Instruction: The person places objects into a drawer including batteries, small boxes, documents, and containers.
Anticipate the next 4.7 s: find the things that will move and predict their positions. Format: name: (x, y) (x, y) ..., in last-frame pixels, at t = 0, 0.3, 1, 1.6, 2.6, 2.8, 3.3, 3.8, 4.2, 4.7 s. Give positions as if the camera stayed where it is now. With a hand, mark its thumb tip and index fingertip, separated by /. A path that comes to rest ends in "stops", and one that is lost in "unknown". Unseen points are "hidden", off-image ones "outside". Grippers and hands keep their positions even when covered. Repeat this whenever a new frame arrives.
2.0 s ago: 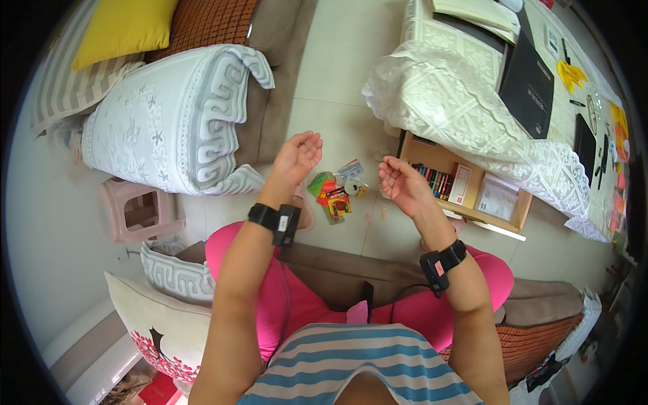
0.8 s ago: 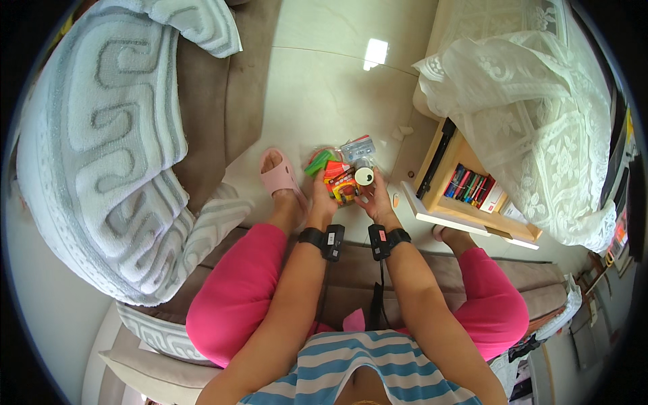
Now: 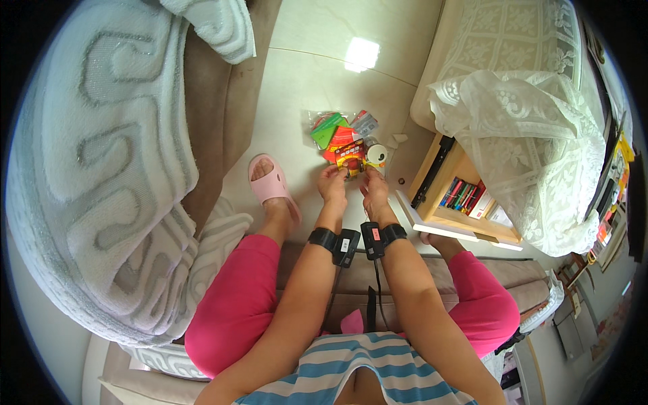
black and yellow battery pack: (350, 157) (352, 159) (343, 174) (316, 179) (496, 355) outside outside outside outside (516, 340)
red battery pack: (339, 141) (339, 141) (339, 141) (347, 149) (524, 326) (520, 379) outside outside outside (496, 333)
left hand: (346, 166)/(338, 163) (352, 171)/(345, 169) (333, 175)/(335, 172) (298, 165)/(312, 167) (502, 269)/(491, 256) (527, 363)/(522, 343) outside outside (524, 394)/(536, 378) (520, 279)/(526, 269)
right hand: (373, 166)/(368, 167) (360, 169)/(362, 166) (367, 172)/(362, 174) (350, 161)/(351, 157) (496, 344)/(517, 318) (523, 382)/(546, 359) outside outside (508, 400)/(523, 384) (510, 309)/(519, 284)

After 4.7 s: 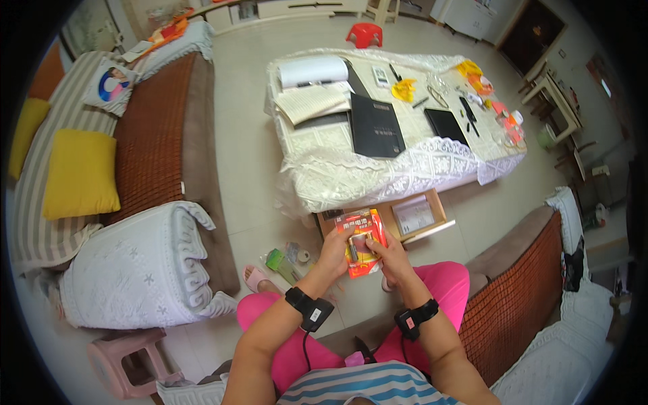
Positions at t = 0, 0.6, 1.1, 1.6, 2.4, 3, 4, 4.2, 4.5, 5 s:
black and yellow battery pack: (359, 239) (419, 224) (411, 219) (423, 218) (420, 216) stops
red battery pack: (366, 254) (413, 235) (405, 230) (415, 226) (423, 224) stops
green card: (274, 259) (274, 259) (274, 259) (274, 259) (274, 259) (274, 259) (274, 259) (278, 259) (282, 254) (293, 228)
left hand: (351, 225)/(358, 219) (364, 230)/(368, 228) (362, 226)/(365, 225) (363, 228)/(366, 227) (357, 227)/(362, 227) (314, 223)/(319, 223) (230, 246)/(234, 242) (233, 247)/(237, 244) (234, 245)/(237, 242) (236, 241)/(239, 238)
right hand: (370, 240)/(368, 228) (423, 223)/(422, 219) (412, 218)/(415, 216) (422, 219)/(432, 220) (401, 223)/(413, 221) (357, 226)/(353, 226) (295, 267)/(288, 267) (296, 265)/(288, 264) (297, 264)/(291, 262) (293, 260)/(285, 263)

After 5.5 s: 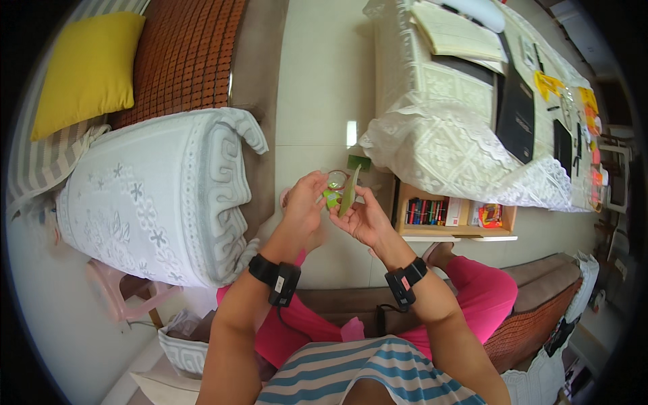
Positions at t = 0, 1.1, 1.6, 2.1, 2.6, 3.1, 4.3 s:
long pale green flat pouch: (349, 190) (470, 216) (473, 212) (469, 207) stops
left hand: (318, 174)/(321, 174) (424, 207)/(427, 208) (428, 207)/(431, 207) (425, 203)/(427, 202) (402, 196)/(406, 196) (357, 200)/(364, 197) (289, 168)/(294, 165)
right hand: (359, 186)/(340, 197) (457, 217)/(457, 214) (464, 214)/(470, 205) (464, 211)/(466, 206) (465, 203)/(463, 201) (425, 212)/(422, 211) (344, 185)/(342, 188)

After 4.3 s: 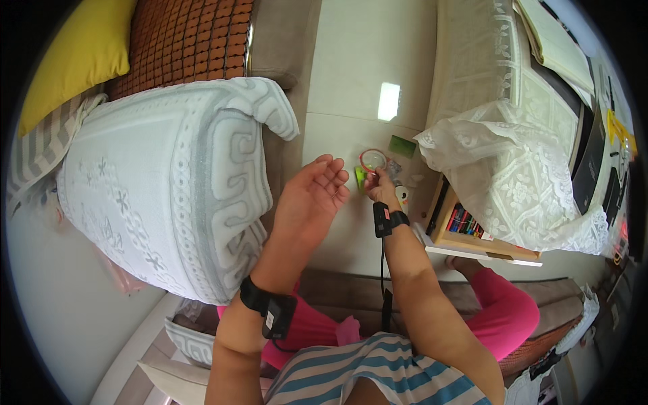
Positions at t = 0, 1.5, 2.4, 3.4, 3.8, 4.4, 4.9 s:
clear bag with red ring: (374, 161) (340, 155) (344, 153) (462, 224) (460, 189) (465, 187) (502, 215)
lime green small box: (360, 178) (367, 178) (369, 199) (503, 252) (504, 262) (504, 260) (500, 247)
left hand: (322, 165)/(329, 160) (327, 159)/(319, 153) (326, 151)/(328, 147) (453, 219)/(453, 213) (448, 186)/(450, 181) (455, 179)/(453, 167) (489, 243)/(491, 224)
right hand: (378, 165)/(375, 169) (365, 189)/(371, 189) (367, 222)/(373, 209) (500, 271)/(510, 252) (501, 276)/(511, 260) (502, 272)/(509, 258) (499, 257)/(508, 243)

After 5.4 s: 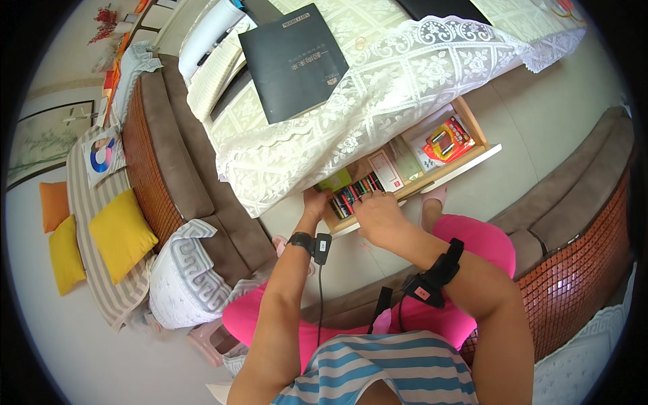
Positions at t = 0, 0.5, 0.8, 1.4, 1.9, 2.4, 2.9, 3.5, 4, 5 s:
blue and red card packet: (310, 204) (310, 204) (310, 204) (310, 204) (310, 204) (310, 204) (311, 203) (299, 212) (304, 227) (382, 178)
left hand: (331, 191)/(324, 178) (333, 196)/(329, 176) (334, 194)/(330, 175) (283, 217)/(286, 213) (304, 224)/(305, 221) (317, 212)/(312, 209) (319, 208)/(311, 203) (302, 210)/(302, 207) (305, 227)/(306, 219) (378, 183)/(375, 180)
right hand: (366, 228)/(366, 210) (363, 233)/(363, 214) (360, 232)/(363, 212) (324, 220)/(327, 204) (308, 220)/(314, 211) (346, 214)/(347, 201) (378, 211)/(376, 194) (326, 216)/(332, 209) (339, 242)/(341, 230) (384, 243)/(388, 231)

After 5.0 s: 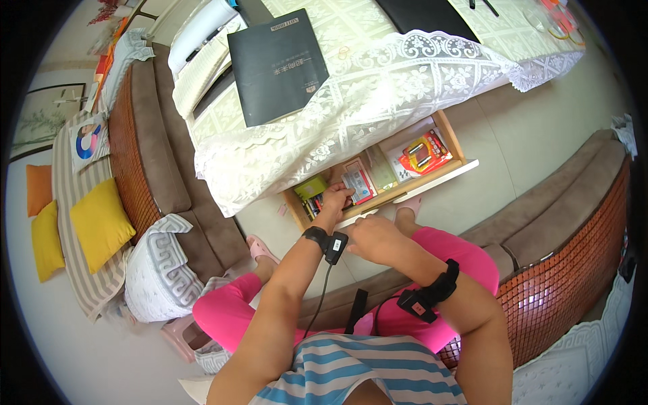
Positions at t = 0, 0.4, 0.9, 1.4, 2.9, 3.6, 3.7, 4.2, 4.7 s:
green card: hidden hidden hidden hidden hidden (273, 223) (278, 225) (348, 198) (357, 186)
left hand: (353, 190)/(351, 186) (354, 193)/(351, 189) (302, 205)/(305, 203) (276, 218)/(277, 217) (289, 193)/(288, 190) (274, 222)/(278, 220) (278, 227)/(281, 224) (343, 198)/(341, 187) (350, 185)/(349, 176)
right hand: (353, 250)/(358, 238) (347, 249)/(352, 237) (332, 229)/(338, 217) (313, 226)/(316, 213) (353, 223)/(351, 207) (304, 231)/(305, 217) (306, 236)/(310, 223) (370, 199)/(383, 188) (365, 222)/(376, 211)

